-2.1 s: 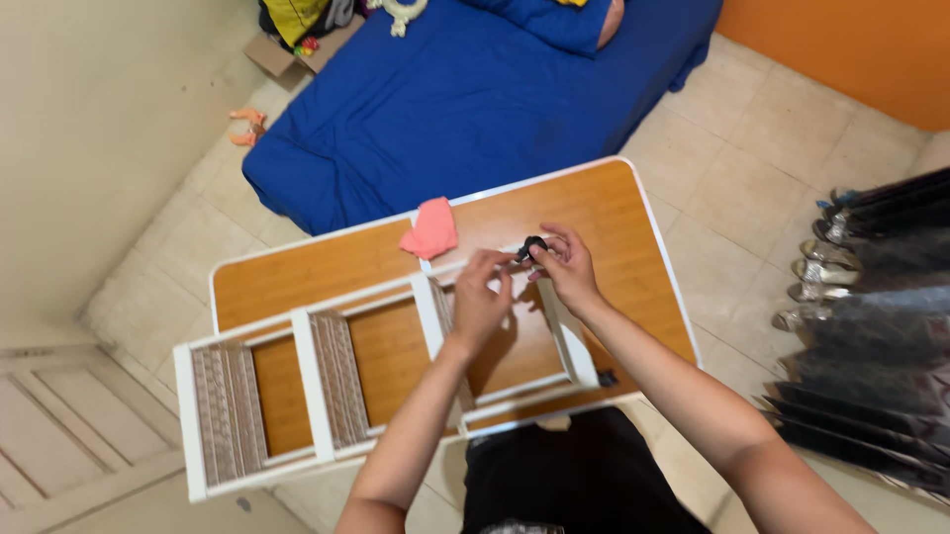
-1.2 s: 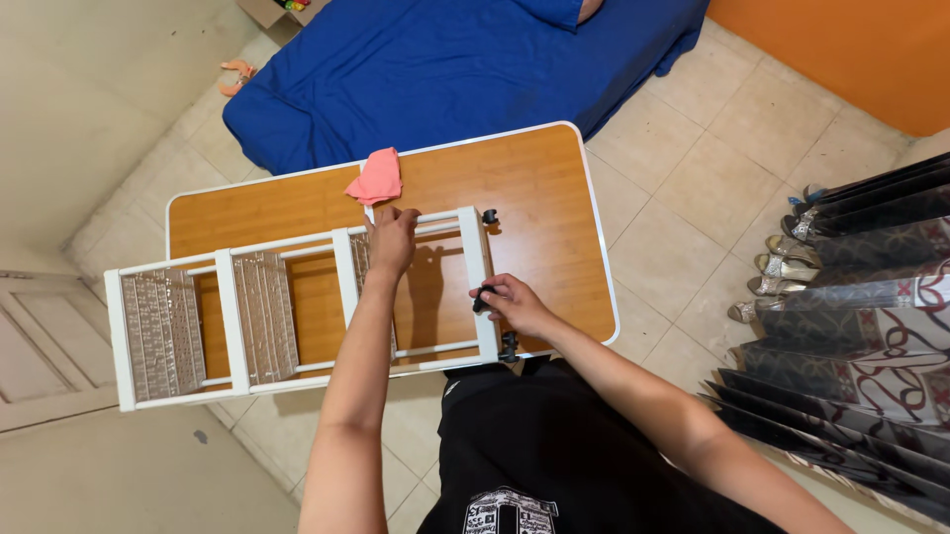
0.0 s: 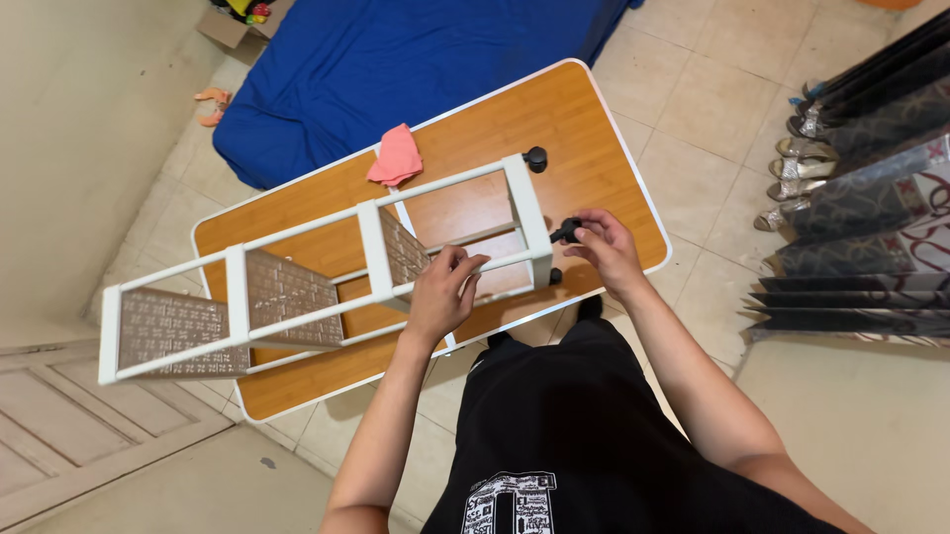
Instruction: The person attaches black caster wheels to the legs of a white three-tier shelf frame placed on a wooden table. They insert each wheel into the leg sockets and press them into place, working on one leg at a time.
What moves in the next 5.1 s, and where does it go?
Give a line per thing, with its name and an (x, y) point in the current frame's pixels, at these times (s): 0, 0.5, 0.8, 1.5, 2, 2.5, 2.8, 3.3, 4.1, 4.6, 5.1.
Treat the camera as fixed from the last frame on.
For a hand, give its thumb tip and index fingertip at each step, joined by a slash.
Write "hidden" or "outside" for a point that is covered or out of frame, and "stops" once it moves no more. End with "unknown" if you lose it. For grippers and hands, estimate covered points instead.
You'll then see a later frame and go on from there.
white tiered shelf frame: (334, 283) (351, 292) (349, 305) (343, 311) (340, 299) stops
black caster wheel: (568, 230) (573, 252) (565, 273) (559, 283) (562, 270) (565, 272) (567, 271) (570, 267) (569, 266) (567, 265) (564, 276)
left hand: (477, 278)/(485, 262) (514, 283)/(504, 250) (581, 303)/(545, 231) (574, 295)/(509, 231) (578, 277)/(510, 218) (579, 281)/(514, 219) (580, 282)/(518, 220) (589, 273)/(520, 216) (574, 270)/(517, 214) (566, 269)/(516, 214) (581, 279)/(516, 215)
right hand: (579, 232)/(576, 217) (584, 252)/(573, 240) (576, 276)/(559, 264) (568, 288)/(554, 271) (569, 276)/(558, 260) (571, 276)/(563, 264) (562, 276)/(556, 272) (570, 277)/(560, 268) (566, 272)/(562, 267) (563, 269)/(562, 269) (559, 267)/(560, 284)

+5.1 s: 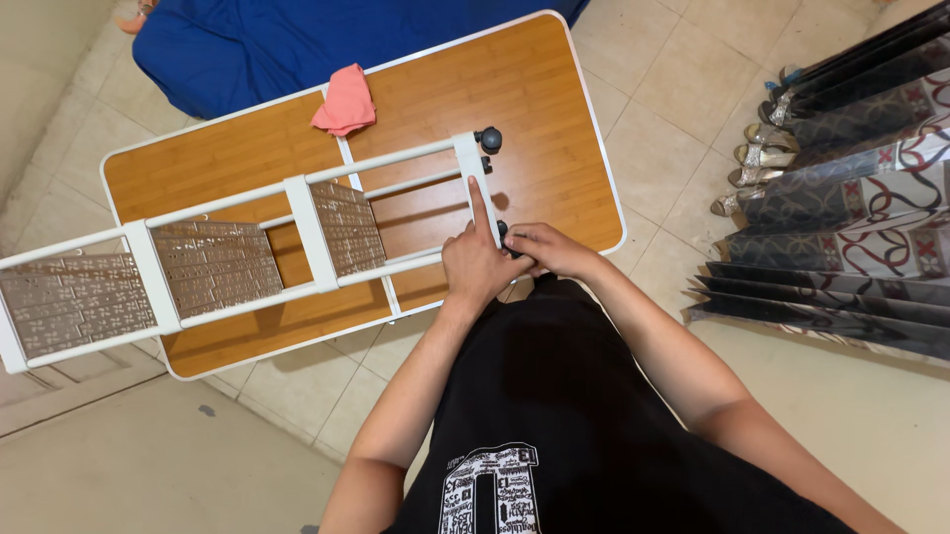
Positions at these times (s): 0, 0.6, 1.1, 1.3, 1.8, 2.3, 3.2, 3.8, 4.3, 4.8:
left hand: (527, 254)/(463, 181) (529, 263)/(469, 185) (527, 254)/(470, 186) (536, 261)/(470, 188) (527, 269)/(470, 185) (526, 255)/(469, 184) (506, 243)/(464, 182) (505, 243)/(464, 183) (505, 243)/(461, 183) (525, 258)/(461, 184)
right hand: (507, 240)/(508, 257) (511, 260)/(508, 246) (519, 258)/(510, 249) (517, 258)/(510, 251) (511, 254)/(501, 257) (514, 246)/(502, 251) (508, 249)/(507, 238) (510, 249)/(509, 238) (506, 247)/(513, 241) (502, 246)/(505, 260)

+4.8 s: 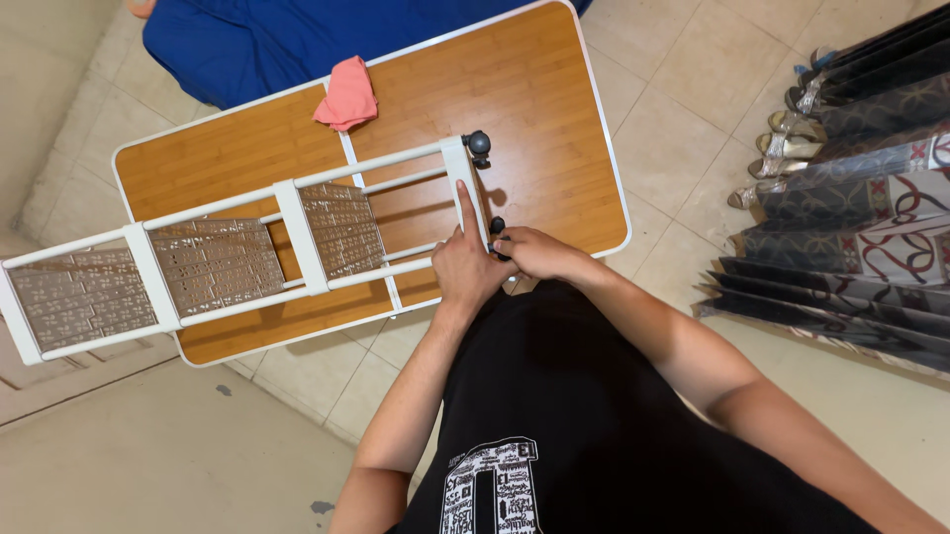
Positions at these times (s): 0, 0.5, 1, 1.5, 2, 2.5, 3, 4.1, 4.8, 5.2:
white tiered shelf frame: (257, 254) (254, 260) (245, 255) (242, 256) stops
black caster wheel: (502, 249) (508, 245) (509, 243) (504, 236) (506, 236) (506, 229) (507, 233) (503, 227) (497, 239) (498, 235)
left hand: (517, 259)/(451, 185) (509, 254)/(455, 187) (524, 255)/(455, 180) (516, 250)/(450, 176) (519, 254)/(449, 177) (506, 245)/(453, 177) (498, 245)/(453, 178) (508, 246)/(450, 180) (516, 245)/(445, 181) (509, 245)/(448, 180)
right hand: (496, 246)/(500, 259) (502, 259)/(499, 245) (503, 240)/(502, 239) (508, 250)/(497, 218) (508, 226)/(501, 232) (498, 238)/(498, 230) (499, 251)/(497, 233) (508, 229)/(498, 233) (498, 232)/(498, 242) (500, 250)/(489, 233)

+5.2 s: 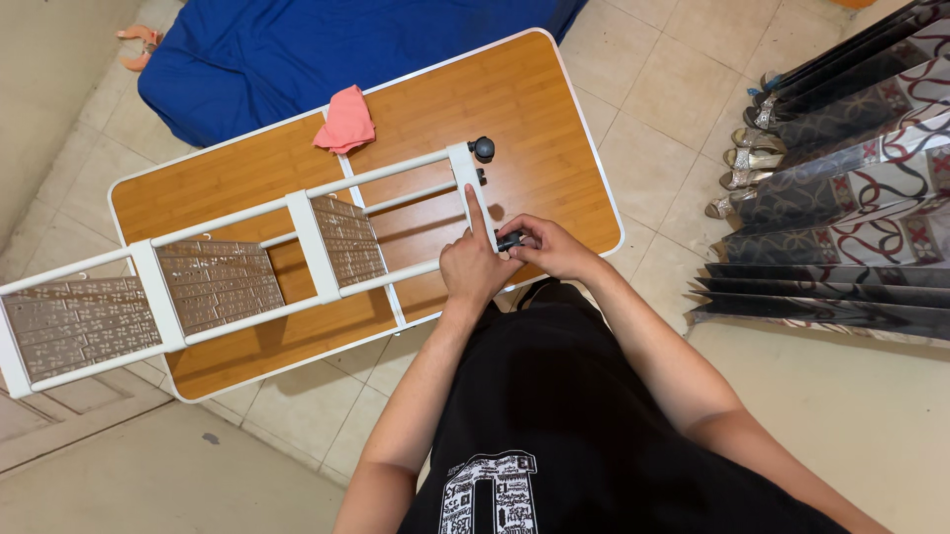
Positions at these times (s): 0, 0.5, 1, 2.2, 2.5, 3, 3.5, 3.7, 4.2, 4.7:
white tiered shelf frame: (260, 270) (259, 269) (260, 267) (263, 265) (261, 262) (266, 258) stops
right hand: (512, 254)/(500, 239) (506, 239)/(507, 253) (507, 243)/(505, 252) (509, 239)/(508, 256) (505, 241)/(503, 260) (502, 246)/(500, 257) (502, 249)/(501, 252) (501, 253)/(499, 251) (506, 248)/(500, 243) (509, 247)/(502, 234)

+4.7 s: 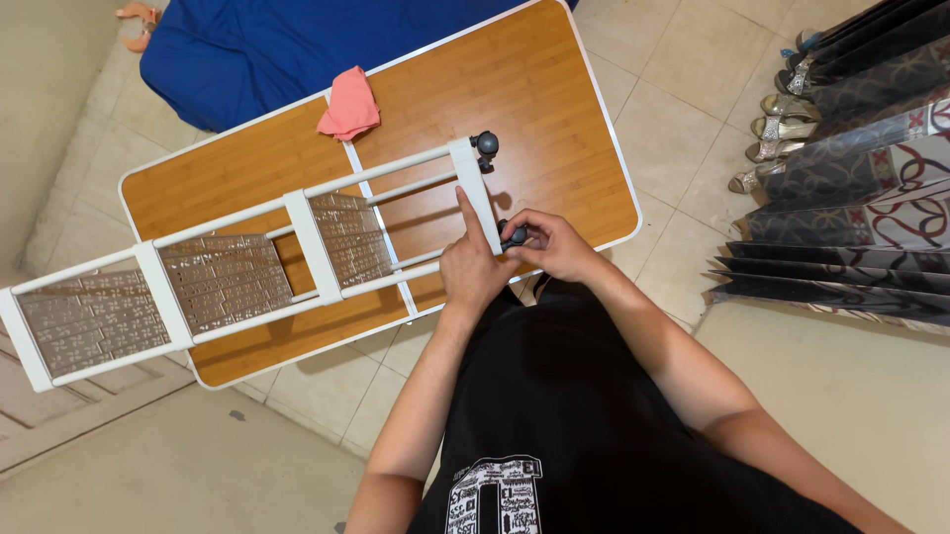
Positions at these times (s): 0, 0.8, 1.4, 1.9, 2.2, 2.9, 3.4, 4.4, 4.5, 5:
left hand: (515, 252)/(451, 191) (511, 247)/(452, 191) (519, 255)/(449, 189) (516, 256)/(451, 190) (517, 256)/(450, 190) (525, 245)/(447, 192) (524, 246)/(446, 194) (522, 237)/(456, 212) stops
right hand: (512, 250)/(504, 236) (515, 261)/(504, 233) (518, 256)/(509, 223) (520, 248)/(518, 231) (525, 251)/(520, 217) (524, 242)/(520, 215) (521, 243)/(513, 221) (507, 249)/(510, 235) stops

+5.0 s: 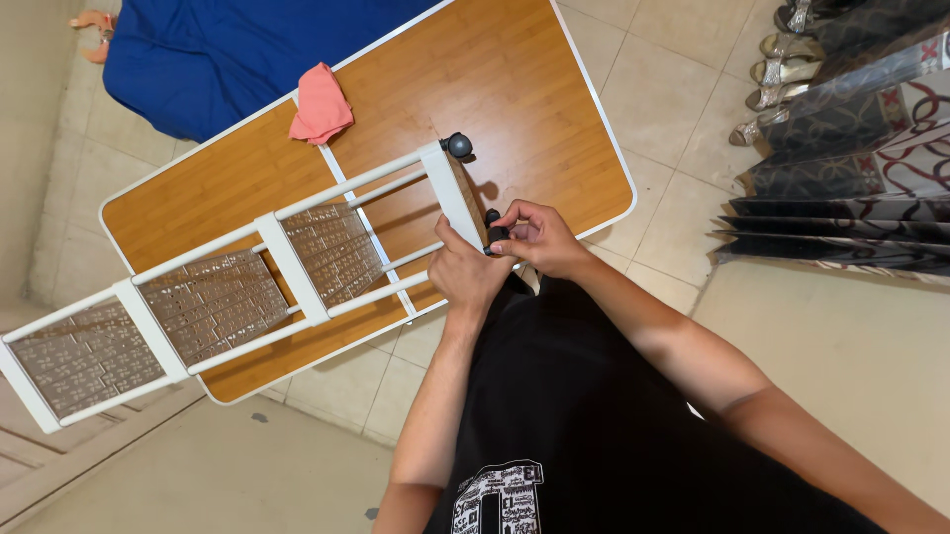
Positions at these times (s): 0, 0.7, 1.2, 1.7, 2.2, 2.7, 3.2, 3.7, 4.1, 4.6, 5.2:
white tiered shelf frame: (254, 283) (258, 273) (267, 268) (285, 259) (291, 260) stops
black caster wheel: (497, 236) (500, 241) (518, 227) (528, 227) (536, 224) (543, 219) (541, 217) (536, 222) (537, 222) (538, 214) (541, 211)
left hand: (506, 231)/(449, 214) (506, 235)/(446, 213) (526, 242)/(460, 189) (543, 239)/(491, 216) (547, 230)/(503, 230) (550, 226)/(507, 226) (540, 225)/(505, 227) (549, 224)/(511, 224) (549, 222)/(510, 224) (547, 221)/(510, 224) (538, 218)/(508, 220)
right hand: (496, 248)/(500, 232) (495, 253)/(501, 233) (511, 239)/(508, 236) (521, 225)/(528, 239) (530, 234)/(529, 233) (533, 228)/(544, 228) (528, 243)/(535, 227) (531, 218)/(538, 230) (528, 220)/(542, 233) (526, 218)/(540, 229) (526, 222)/(538, 227)

